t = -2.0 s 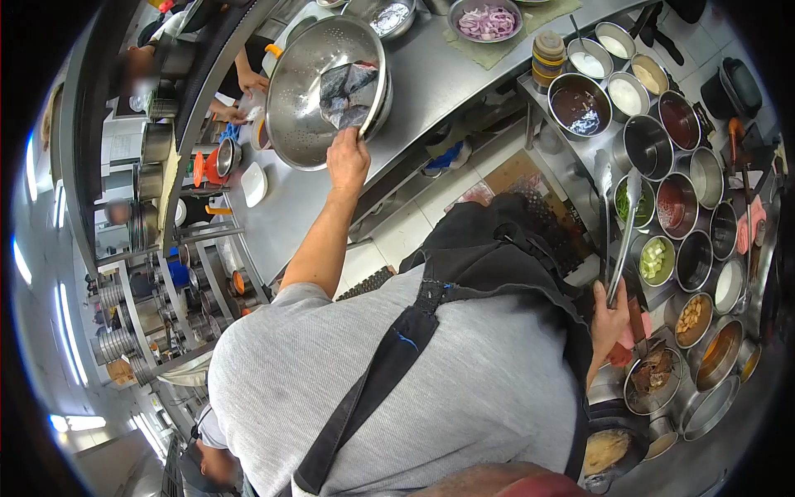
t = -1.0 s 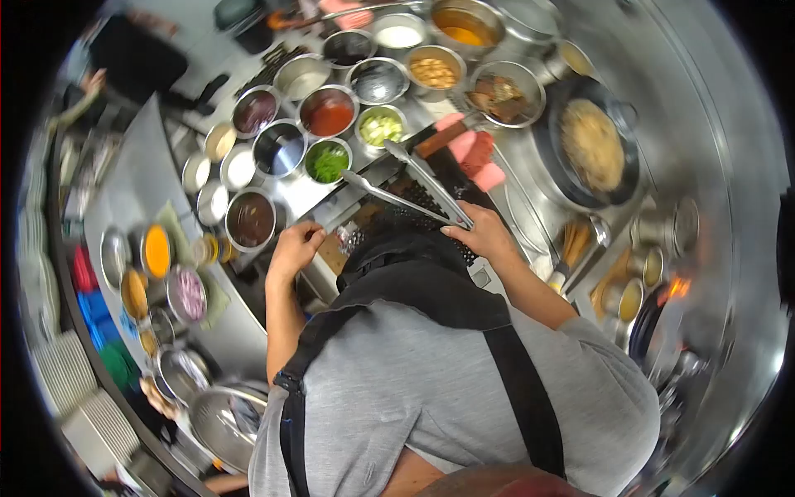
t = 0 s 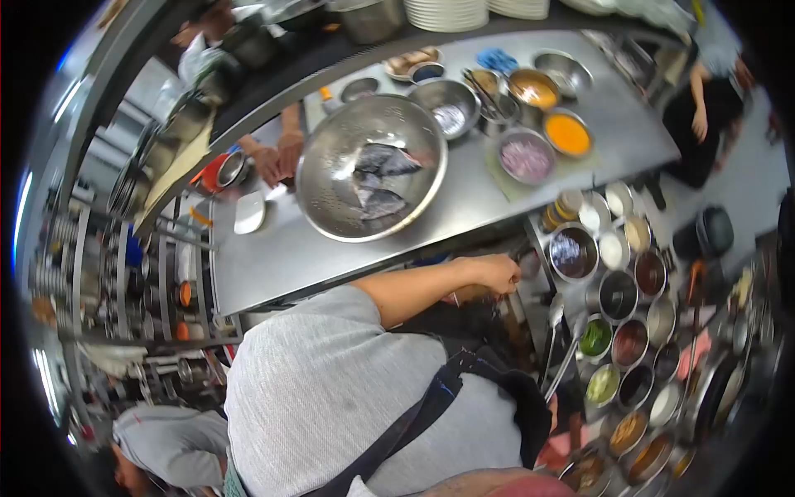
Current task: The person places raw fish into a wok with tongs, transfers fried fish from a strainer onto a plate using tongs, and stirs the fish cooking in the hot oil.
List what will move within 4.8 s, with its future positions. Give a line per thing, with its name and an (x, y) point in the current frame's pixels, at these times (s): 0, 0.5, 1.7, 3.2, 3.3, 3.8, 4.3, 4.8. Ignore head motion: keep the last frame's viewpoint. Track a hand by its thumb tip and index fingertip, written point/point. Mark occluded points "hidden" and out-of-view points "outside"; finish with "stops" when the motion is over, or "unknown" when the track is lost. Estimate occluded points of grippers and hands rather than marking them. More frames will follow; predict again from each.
metal tongs: (560, 350) (549, 295) (573, 326) (572, 306) (572, 306) (574, 342) (566, 345) (562, 334)
steel colander with raw fish: (371, 166) (371, 166) (371, 166) (310, 182) (308, 183) (314, 177) stops
left hand: (512, 289)/(513, 282) (344, 142)/(342, 132) (481, 96)/(486, 89) (274, 188)/(253, 184) (312, 163)/(295, 150) (434, 142)/(431, 145) (431, 141)/(425, 138) (359, 80)/(358, 85)
right hand: (536, 396)/(552, 391) (535, 347)/(550, 338) (543, 371)/(559, 369) (559, 354)/(575, 345) (559, 355)/(575, 346) (545, 384)/(562, 381) (540, 385)/(559, 381) (543, 371)/(565, 361)

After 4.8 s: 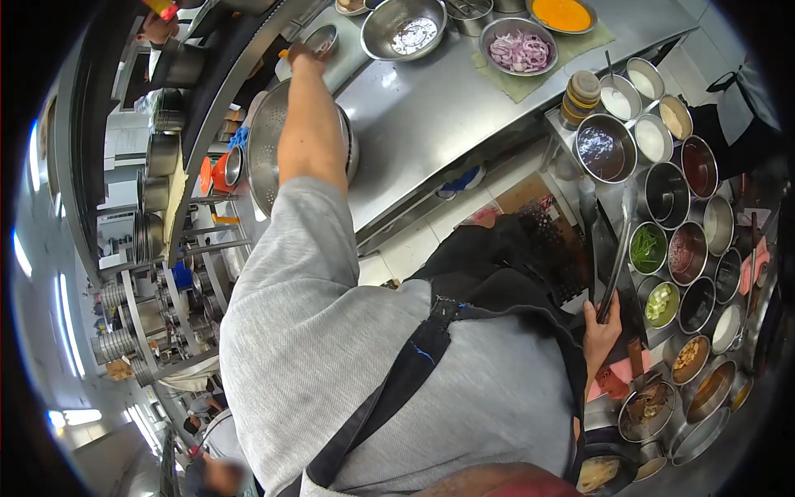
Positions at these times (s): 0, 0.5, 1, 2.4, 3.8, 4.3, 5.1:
metal tongs: (605, 255) (613, 247) (626, 257) (600, 420) (615, 425) (606, 431) (618, 446)
large white plate: hidden (311, 30) (408, 92) (461, 99) hidden hidden hidden
left hand: (299, 38)/(303, 42) (297, 51)/(302, 43) (397, 136)/(385, 116) (582, 220)/(582, 213) (640, 371)/(638, 359) (643, 372)/(640, 361) (647, 370)/(644, 360)
right hand: (587, 303)/(612, 287) (591, 300)/(613, 288) (601, 311)/(616, 301) (559, 424)/(563, 433) (587, 430)/(589, 439) (577, 432)/(576, 442) (596, 442)/(594, 451)

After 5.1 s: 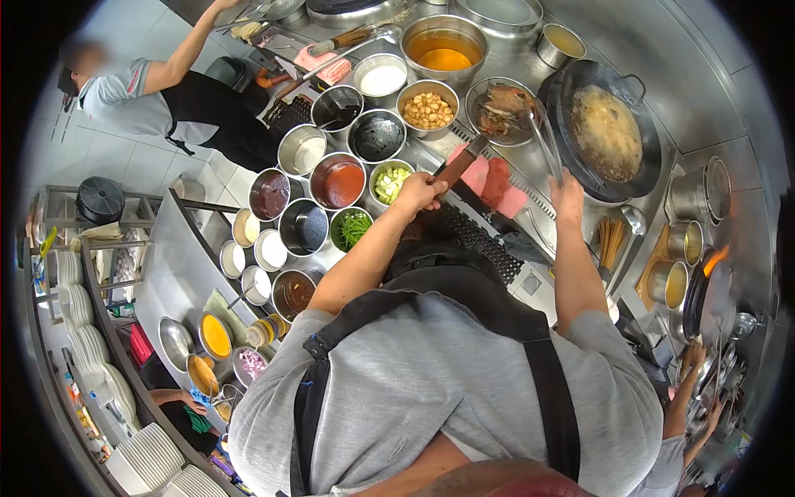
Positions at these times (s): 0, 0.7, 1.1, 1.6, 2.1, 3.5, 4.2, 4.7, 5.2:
metal tongs: (547, 143) (528, 143) (521, 146) (544, 137) (541, 160) (548, 166) (551, 163) (559, 161) (547, 154)
flat brown fried fish piece: hidden hidden hidden hidden hidden hidden (527, 121) (539, 124) (517, 105)
right hand: (551, 179)/(564, 169) (540, 175)/(552, 166) (532, 183)/(544, 177) (545, 165)/(543, 173) (543, 180)/(537, 187) (545, 192)/(540, 197) (550, 190)/(561, 184) (558, 195)/(565, 191) (554, 197)/(561, 188)

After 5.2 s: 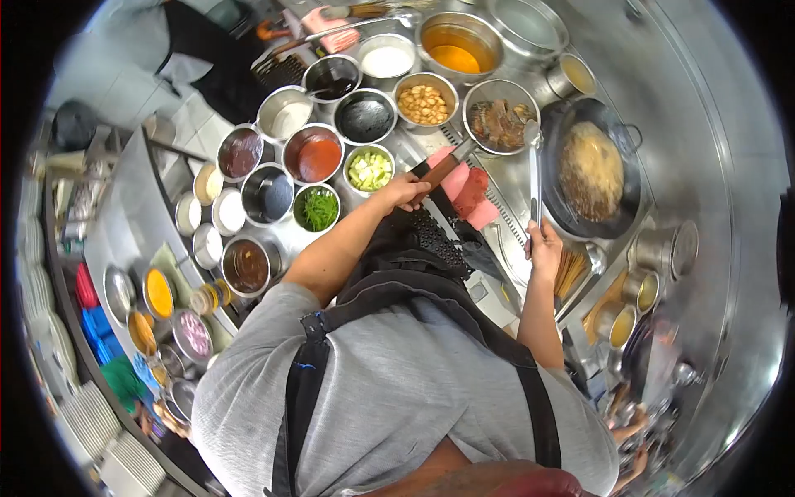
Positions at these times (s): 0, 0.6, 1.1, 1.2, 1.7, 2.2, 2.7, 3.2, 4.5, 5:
metal tongs: (534, 180) (289, 262) (233, 380) (226, 380) (314, 237) (524, 162) (525, 151) (543, 150) (229, 375) (373, 211)
flat brown fried fish piece: (517, 124) (245, 271) (237, 385) stops
golden fried fish piece: hidden hidden hidden hidden hidden hidden (525, 132) (537, 116) (238, 382) (238, 382)
left hand: (429, 187)/(424, 188) (345, 302)/(339, 297) (318, 359)/(314, 356) (314, 358)/(314, 354) (337, 334)/(333, 333) (328, 277)/(326, 274) (330, 325)/(325, 323) (330, 302)/(327, 298) (349, 378)/(351, 378) (325, 335)/(324, 335)
right hand: (530, 224)/(538, 216) (349, 273)/(335, 257) (249, 371)/(247, 357) (243, 370)/(234, 354) (366, 281)/(369, 250) (513, 191)/(525, 195) (513, 170)/(516, 181) (527, 180)/(524, 190) (256, 371)/(242, 355) (411, 271)/(422, 241)

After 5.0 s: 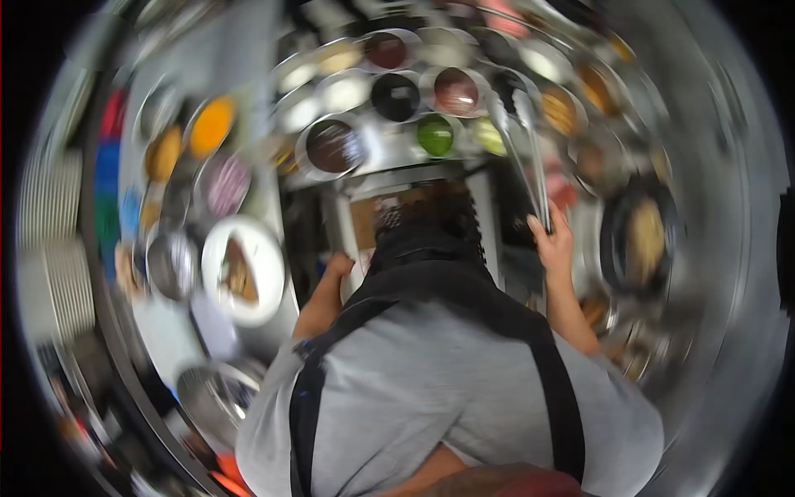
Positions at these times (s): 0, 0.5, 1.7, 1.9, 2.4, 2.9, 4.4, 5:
metal tongs: (524, 155) (597, 211) (482, 140) (348, 221) (287, 253) (326, 235) (603, 205) (604, 200)
dark fried fish piece: hidden (596, 164) (431, 82) (283, 214) (256, 269) stops
left hand: (351, 265)/(347, 264) (372, 228)/(371, 234) (385, 249)/(381, 248) (371, 272)/(369, 270) (360, 287)/(356, 283) (363, 240)/(359, 243) (359, 268)/(353, 268) (413, 224)/(409, 219)
right hand: (531, 220)/(545, 203) (591, 237)/(600, 239) (522, 197)/(519, 178) (408, 224)/(393, 201) (325, 229)/(300, 215) (398, 246)/(383, 212) (594, 230)/(601, 230) (597, 223)/(602, 228)

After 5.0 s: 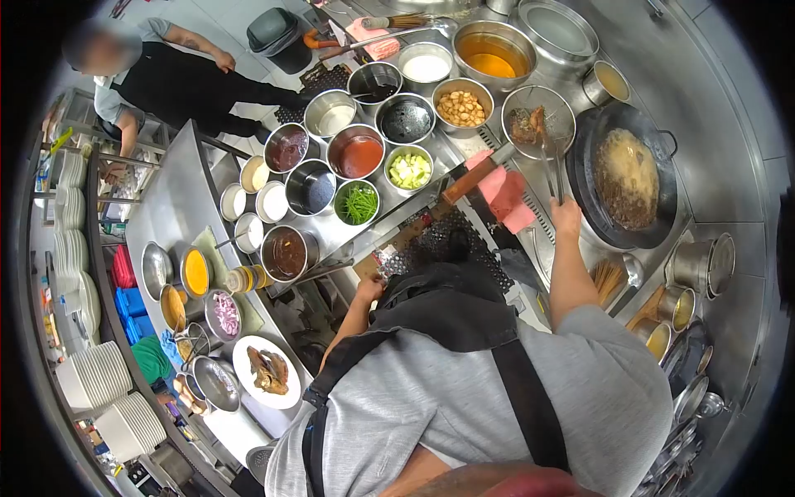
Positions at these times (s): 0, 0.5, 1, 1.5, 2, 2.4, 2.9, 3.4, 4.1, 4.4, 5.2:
metal tongs: (551, 168) (556, 168) (563, 154) (363, 182) (266, 359) (292, 301) (531, 191) (545, 157) (539, 163) stops
reddish fried fish piece: (537, 122) (536, 125) (536, 125) (280, 170) (276, 382) (277, 374) stops
left hand: (384, 282)/(381, 278) (360, 320)/(360, 323) (368, 303)/(367, 304) (365, 319)/(366, 317) (367, 366)/(369, 367) (386, 364)/(388, 368) (355, 314)/(353, 312) (379, 298)/(374, 293) (368, 316)/(368, 321) (366, 307)/(367, 313) (371, 284)/(368, 284)
right hand: (554, 198)/(564, 198) (563, 198)/(573, 195) (578, 187)/(586, 181) (413, 220)/(409, 196) (269, 328)/(254, 337) (323, 290)/(299, 275) (529, 233)/(540, 223) (544, 185)/(560, 177) (551, 192)/(564, 177) (546, 198)/(559, 184) (532, 194)/(555, 183)

